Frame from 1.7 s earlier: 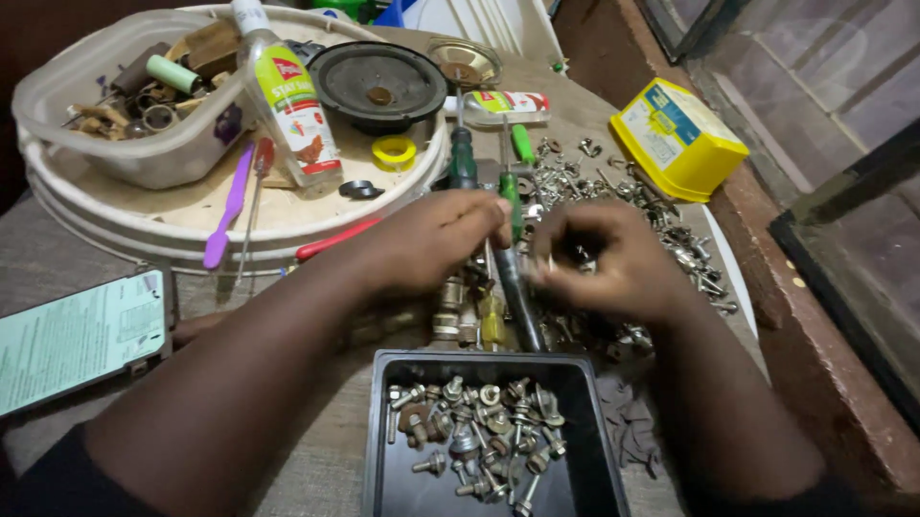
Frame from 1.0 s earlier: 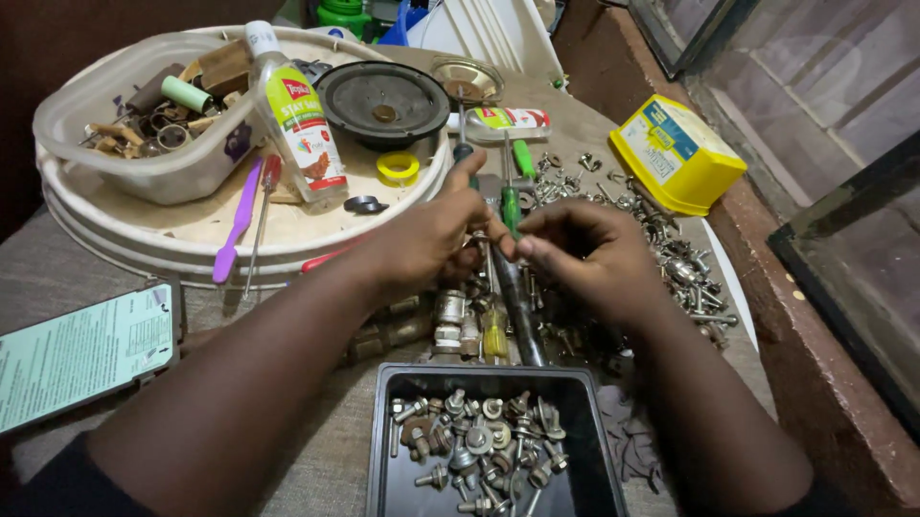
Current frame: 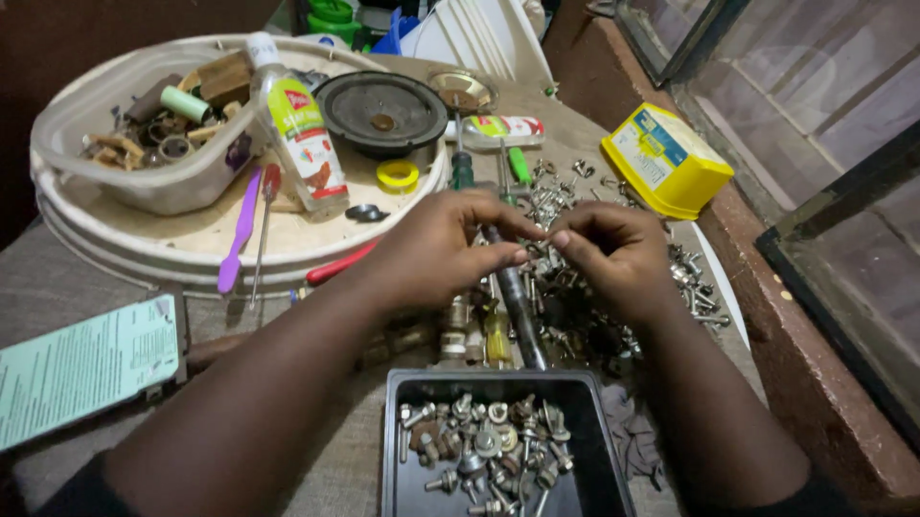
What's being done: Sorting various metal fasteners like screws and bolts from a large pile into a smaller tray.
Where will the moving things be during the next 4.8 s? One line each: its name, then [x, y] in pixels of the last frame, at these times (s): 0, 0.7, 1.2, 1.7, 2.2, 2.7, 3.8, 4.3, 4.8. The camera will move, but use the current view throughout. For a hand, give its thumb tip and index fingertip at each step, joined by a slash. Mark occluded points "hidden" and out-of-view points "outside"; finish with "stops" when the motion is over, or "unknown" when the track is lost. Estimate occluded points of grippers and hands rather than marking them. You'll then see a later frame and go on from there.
small metal bolt: [523, 243] [513, 224] [518, 198] hidden hidden hidden hidden hidden hidden
left hand: [528, 259]/[540, 232] [502, 238]/[517, 215] [512, 206]/[529, 177] [506, 244]/[524, 233] [507, 266]/[519, 250] [512, 278]/[527, 258] [515, 280]/[530, 264] [518, 277]/[535, 267] [516, 268]/[535, 263]
right hand: [556, 233]/[550, 237] [605, 184]/[606, 176] [610, 184]/[612, 166] [661, 168]/[655, 162] [645, 169]/[622, 161] [607, 192]/[602, 179] [574, 249]/[569, 224] [618, 205]/[617, 193] [638, 201]/[631, 182]

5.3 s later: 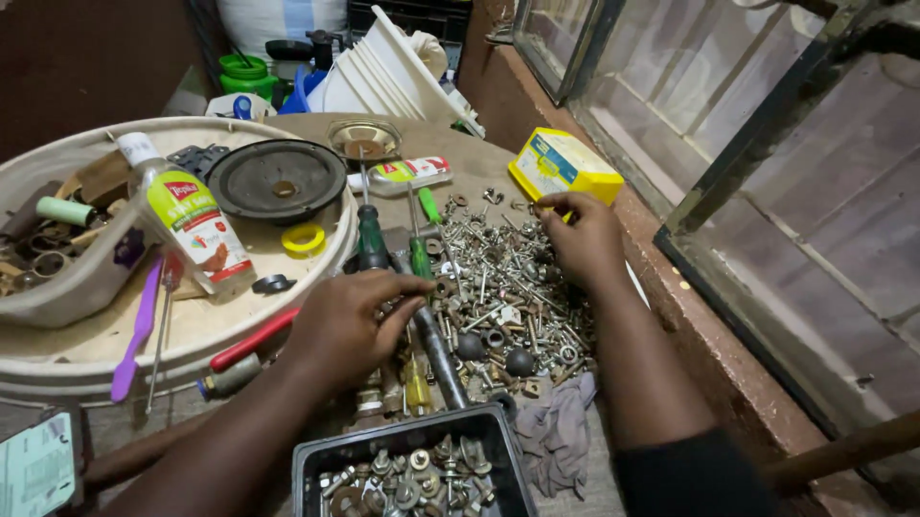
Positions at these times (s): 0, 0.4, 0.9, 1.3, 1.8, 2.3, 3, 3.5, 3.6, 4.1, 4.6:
left hand: [420, 304]/[434, 289] [412, 306]/[426, 290] [421, 313]/[431, 297] [422, 307]/[433, 293] [419, 313]/[430, 300] [421, 319]/[430, 305] [427, 333]/[429, 315] [425, 337]/[436, 327] [423, 342]/[439, 331] [432, 344]/[443, 333] [433, 344]/[446, 335]
right hand: [544, 216]/[540, 205] [515, 229]/[506, 226] [517, 202]/[520, 190] [508, 231]/[506, 220] [503, 228]/[500, 216] [532, 278]/[524, 269] [638, 248]/[635, 243] [584, 339]/[579, 318] [577, 344]/[572, 321] [579, 385]/[568, 368] [588, 386]/[584, 381]

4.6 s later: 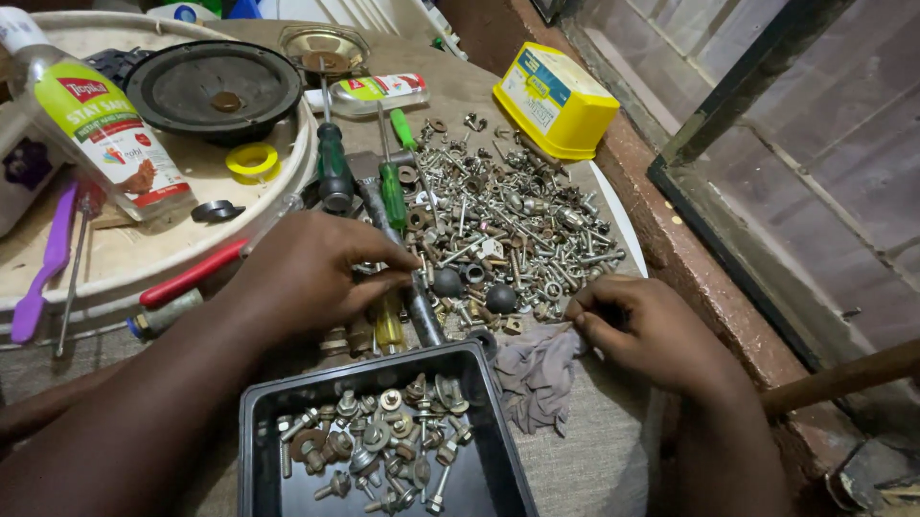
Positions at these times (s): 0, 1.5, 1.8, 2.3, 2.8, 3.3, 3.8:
small metal bolt: hidden [395, 194] [391, 216] [394, 228] [396, 239] [388, 205] [392, 202]
small metal nut: hidden [399, 194] [410, 300] [454, 326] [407, 230] [402, 201] [401, 201]
left hand: [406, 279]/[421, 270] [382, 194]/[409, 196] [401, 224]/[402, 221] [389, 239]/[389, 232] [388, 247]/[399, 230] [387, 207]/[398, 189] [384, 202]/[393, 189]
right hand: [573, 324]/[569, 319] [420, 183]/[410, 178] [411, 211]/[404, 207] [476, 337]/[470, 324] [432, 240]/[414, 214] [424, 200]/[418, 188] [409, 218]/[411, 186]

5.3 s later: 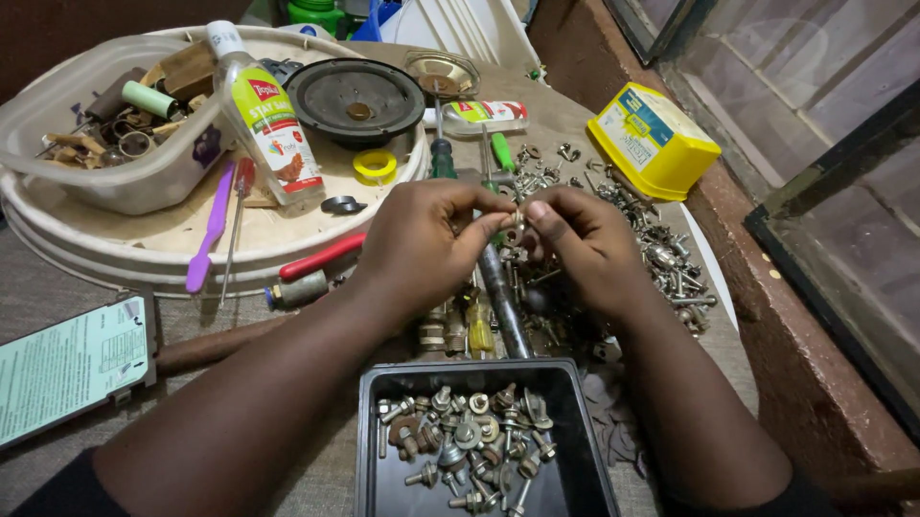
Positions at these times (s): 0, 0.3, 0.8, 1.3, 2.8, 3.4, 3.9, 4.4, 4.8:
right hand: [536, 207]/[516, 225] [524, 226]/[523, 222] [524, 229]/[526, 210] [538, 209]/[524, 235] [536, 212]/[521, 228] [523, 219]/[519, 220] [530, 210]/[512, 224] [515, 218]/[512, 200] [521, 216]/[512, 205]

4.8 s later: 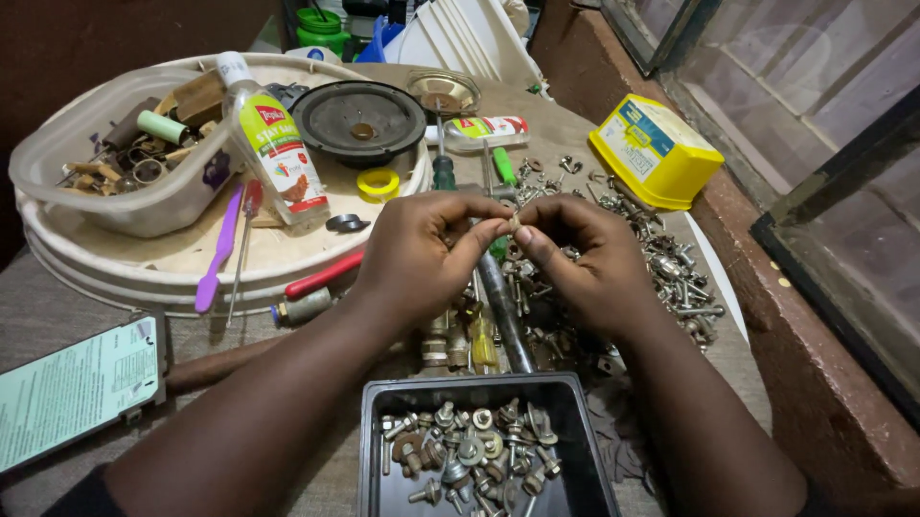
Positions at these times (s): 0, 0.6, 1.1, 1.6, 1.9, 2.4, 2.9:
small metal bolt: [510, 224] [516, 223] [509, 219] [512, 228] [515, 233] [517, 253] [510, 419]
small metal nut: [515, 224] [521, 223] [515, 219] [518, 227] [520, 233] [517, 257] [513, 420]
left hand: [507, 220]/[516, 209] [513, 219]/[527, 207] [501, 217]/[516, 201] [506, 230]/[518, 214] [509, 242]/[511, 233] [486, 222]/[502, 229] [447, 249]/[482, 253]
right hand: [522, 231]/[513, 220] [531, 224]/[517, 237] [518, 231]/[515, 217] [521, 236]/[522, 225] [537, 223]/[528, 248] [521, 266]/[529, 277] [508, 419]/[535, 418]

